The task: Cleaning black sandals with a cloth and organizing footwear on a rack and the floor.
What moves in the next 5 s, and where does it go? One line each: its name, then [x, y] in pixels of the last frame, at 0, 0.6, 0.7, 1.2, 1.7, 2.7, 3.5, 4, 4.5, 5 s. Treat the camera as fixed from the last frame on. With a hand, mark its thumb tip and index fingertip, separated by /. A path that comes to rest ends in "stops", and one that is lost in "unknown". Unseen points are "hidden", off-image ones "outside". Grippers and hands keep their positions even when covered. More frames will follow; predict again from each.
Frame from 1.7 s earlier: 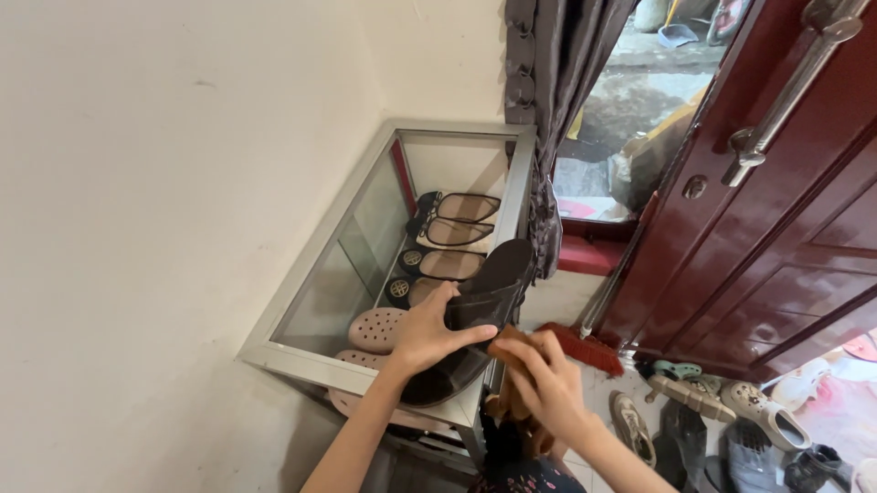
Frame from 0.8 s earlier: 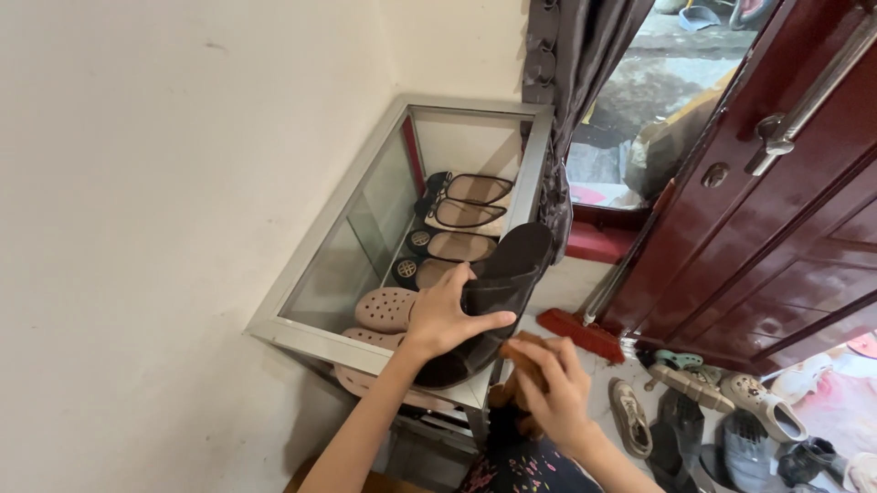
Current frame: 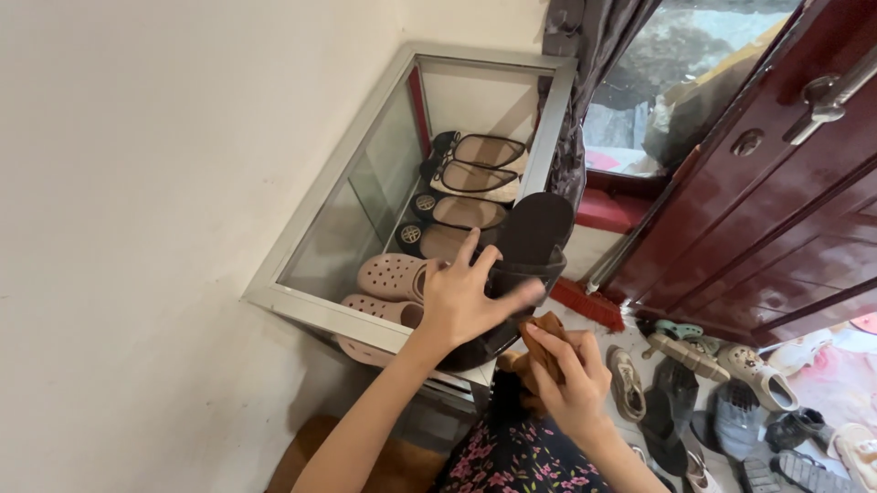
black sandals nested together: [511, 278] [519, 282] [517, 281] [512, 286] [512, 282] [509, 284] [510, 282] [511, 287] [498, 294] [511, 274]
orange-brown cloth: [540, 353] [500, 369] [496, 362] [530, 338] [544, 332] [548, 328] [557, 321] [563, 385] [585, 417] [627, 416]
left hand: [534, 293]/[495, 258] [494, 258]/[502, 263] [494, 261]/[501, 262] [501, 267]/[505, 261] [523, 281]/[497, 269] [498, 270]/[492, 268] [524, 292]/[486, 265] [517, 294]/[497, 261] [513, 288]/[499, 265] [459, 272]/[472, 276]
right hand: [536, 355]/[537, 327] [476, 392]/[468, 367] [494, 387]/[483, 359] [526, 333]/[518, 308] [538, 318]/[535, 295] [529, 297]/[534, 279] [562, 279]/[567, 272] [582, 359]/[579, 355] [619, 389]/[617, 382] [666, 381]/[664, 370]

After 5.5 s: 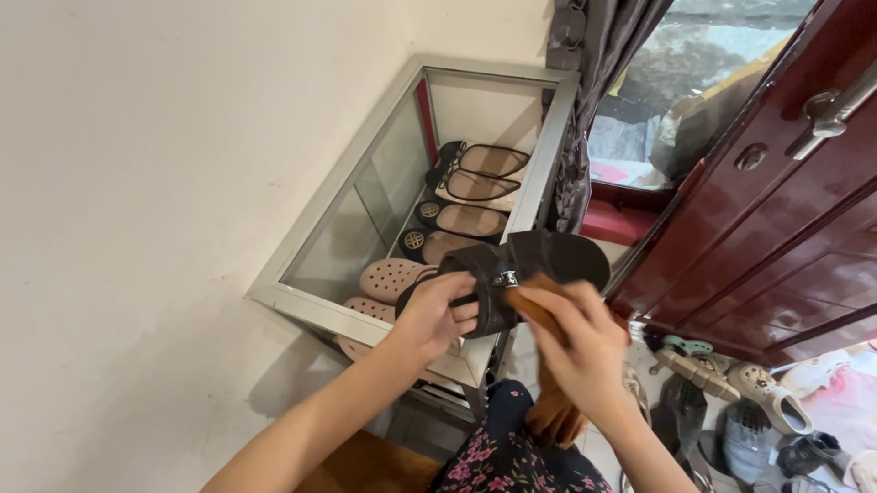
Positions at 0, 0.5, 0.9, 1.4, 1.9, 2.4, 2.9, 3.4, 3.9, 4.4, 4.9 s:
black sandals nested together: [502, 278] [481, 279] [476, 274] [476, 271] [481, 275] [492, 272] [486, 271] [477, 275] [452, 276] [433, 274] [469, 306]
orange-brown cloth: [551, 356] [501, 349] [514, 349] [512, 342] [539, 376] [555, 389] [555, 393] [543, 405] [573, 409] [593, 410] [593, 394]
left hand: [466, 278]/[473, 280] [453, 282]/[468, 285] [458, 283]/[468, 280] [452, 281]/[465, 277] [446, 300]/[463, 285] [496, 322]/[480, 242] [493, 323]/[478, 231] [480, 325]/[470, 233] [458, 324]/[448, 232] [446, 302]/[414, 224] [472, 307]/[428, 251]
right hand: [529, 317]/[529, 286] [490, 324]/[485, 300] [491, 299]/[487, 279] [499, 310]/[493, 286] [548, 346]/[551, 329] [558, 376]/[560, 361] [562, 386]/[563, 372] [561, 390]/[563, 379] [586, 387]/[586, 378] [598, 389]/[598, 379] [604, 360]/[605, 350]

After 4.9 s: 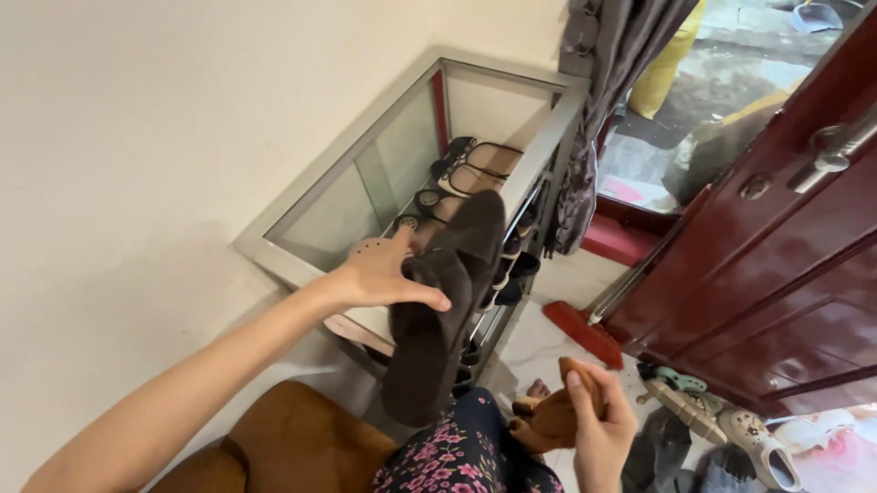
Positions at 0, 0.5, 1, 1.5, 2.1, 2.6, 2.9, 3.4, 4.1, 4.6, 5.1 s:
black sandals nested together: [443, 304] [436, 318] [438, 317] [445, 322] [444, 305] [442, 311] [446, 310] [453, 284] [542, 296] [547, 303] [544, 312]
orange-brown cloth: [559, 411] [471, 318] [449, 257] [446, 270] [440, 333] [437, 348] [452, 334] [517, 383] [557, 408] [581, 414] [565, 382]
left hand: [443, 305]/[411, 243] [441, 305]/[417, 263] [432, 273]/[431, 278] [435, 277]/[423, 282] [442, 260]/[427, 281] [448, 301]/[431, 270] [447, 298]/[439, 260] [456, 309]/[427, 256] [544, 337]/[526, 248] [543, 357]/[533, 255] [536, 365]/[528, 265]
right hand: [575, 378]/[578, 368] [449, 281]/[441, 255] [453, 266]/[443, 250] [456, 290]/[444, 270] [452, 350]/[443, 336] [448, 367]/[433, 355] [471, 346]/[455, 334] [459, 375]/[453, 363] [495, 370]/[515, 375] [521, 369]/[559, 372] [538, 365]/[572, 368]

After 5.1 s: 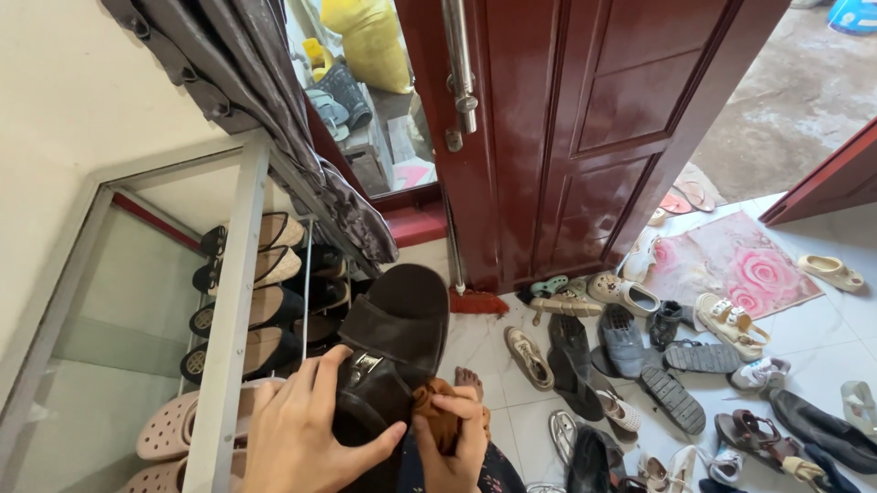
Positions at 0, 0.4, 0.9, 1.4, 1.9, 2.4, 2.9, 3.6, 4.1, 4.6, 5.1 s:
black sandals nested together: [380, 377] [374, 374] [373, 370] [382, 382] [386, 391] [385, 391] [372, 395] [243, 344] [273, 388] [254, 371] [249, 363]
orange-brown cloth: [444, 415] [447, 433] [448, 440] [448, 412] [471, 381] [460, 374] [456, 394] [409, 458] [341, 428] [274, 437] [281, 408]
left hand: [399, 430]/[343, 346] [392, 422]/[338, 341] [393, 414]/[336, 339] [392, 437]/[346, 348] [394, 463]/[372, 364] [393, 450]/[372, 364] [377, 455]/[378, 374] [292, 399]/[223, 346] [286, 347]/[231, 371] [256, 370]/[219, 383] [242, 366]/[219, 378]
right hand: [417, 416]/[439, 400] [407, 432]/[425, 420] [401, 442]/[418, 433] [418, 411]/[438, 400] [463, 379]/[473, 368] [454, 376]/[457, 357] [451, 368]/[450, 352] [433, 383]/[424, 366] [345, 382]/[345, 354] [277, 439]/[271, 414] [255, 474]/[244, 412]

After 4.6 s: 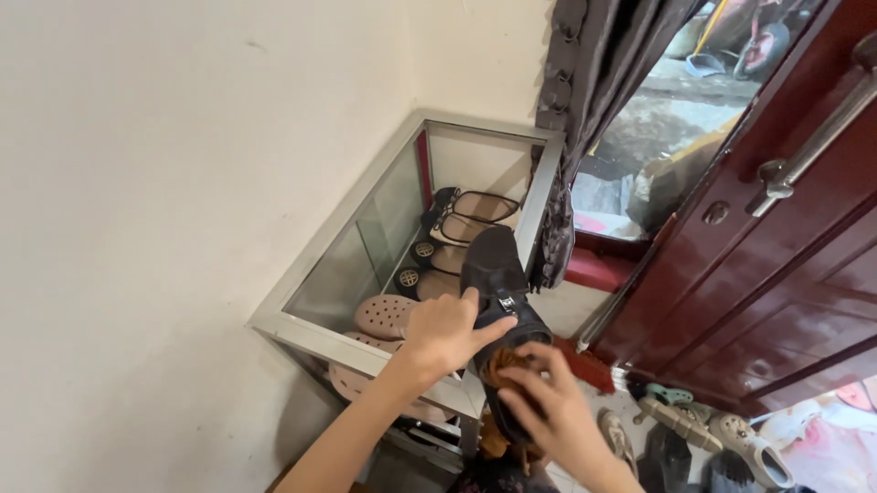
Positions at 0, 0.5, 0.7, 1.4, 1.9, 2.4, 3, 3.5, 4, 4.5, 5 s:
black sandals nested together: [503, 322] [502, 312] [506, 311] [485, 343] [494, 343] [474, 347] [485, 342] [498, 343] [494, 354] [489, 354] [488, 359]
orange-brown cloth: [507, 390] [529, 372] [560, 382] [538, 403] [562, 399] [569, 396] [582, 385] [563, 364] [537, 365] [557, 390] [541, 372]
left hand: [511, 323]/[464, 314] [498, 312]/[469, 310] [511, 337]/[502, 293] [433, 380]/[523, 316] [466, 401]/[532, 315] [448, 405]/[510, 308] [468, 404]/[508, 298] [481, 405]/[521, 309] [484, 417]/[514, 314] [481, 422]/[514, 318] [483, 424]/[513, 323]
right hand: [509, 394]/[512, 369] [488, 414]/[497, 355] [480, 418]/[499, 356] [497, 449]/[496, 385] [520, 465]/[515, 402] [495, 464]/[494, 395] [508, 432]/[542, 357] [498, 463]/[494, 386] [496, 424]/[533, 361] [525, 461]/[530, 402] [514, 378]/[521, 347]

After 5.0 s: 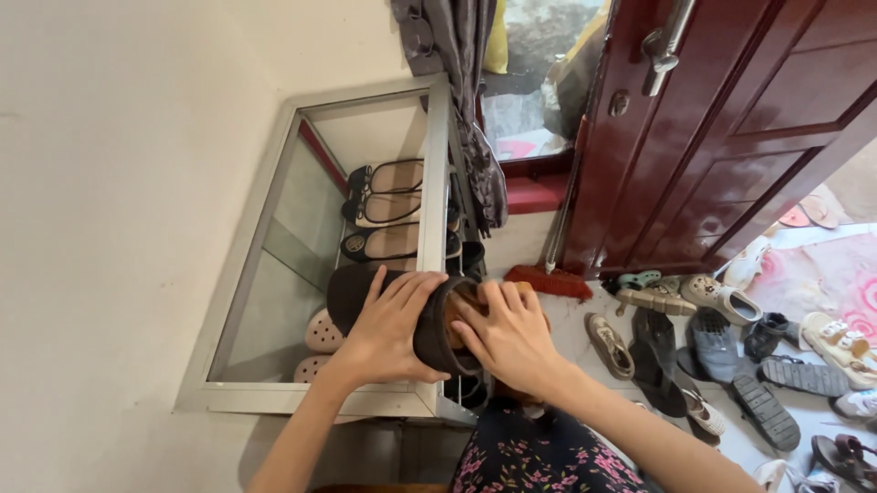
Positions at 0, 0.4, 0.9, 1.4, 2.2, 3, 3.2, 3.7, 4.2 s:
black sandals nested together: [430, 318] [435, 310] [427, 326] [469, 328] [436, 401] outside outside [437, 434] [484, 422]
orange-brown cloth: [486, 312] [524, 353] [587, 369] [597, 356] [568, 318] outside outside stops
left hand: [443, 377]/[442, 277] [442, 368]/[446, 269] [458, 375]/[435, 288] [479, 356]/[445, 282] [482, 422]/[394, 377] outside outside [467, 466]/[411, 413] [501, 449]/[460, 381]
right hand: [457, 327]/[457, 297] [534, 338]/[539, 336] [627, 352]/[609, 365] [635, 340]/[618, 367] [586, 275]/[591, 307] outside outside [496, 437]/[437, 385] [535, 425]/[491, 377]

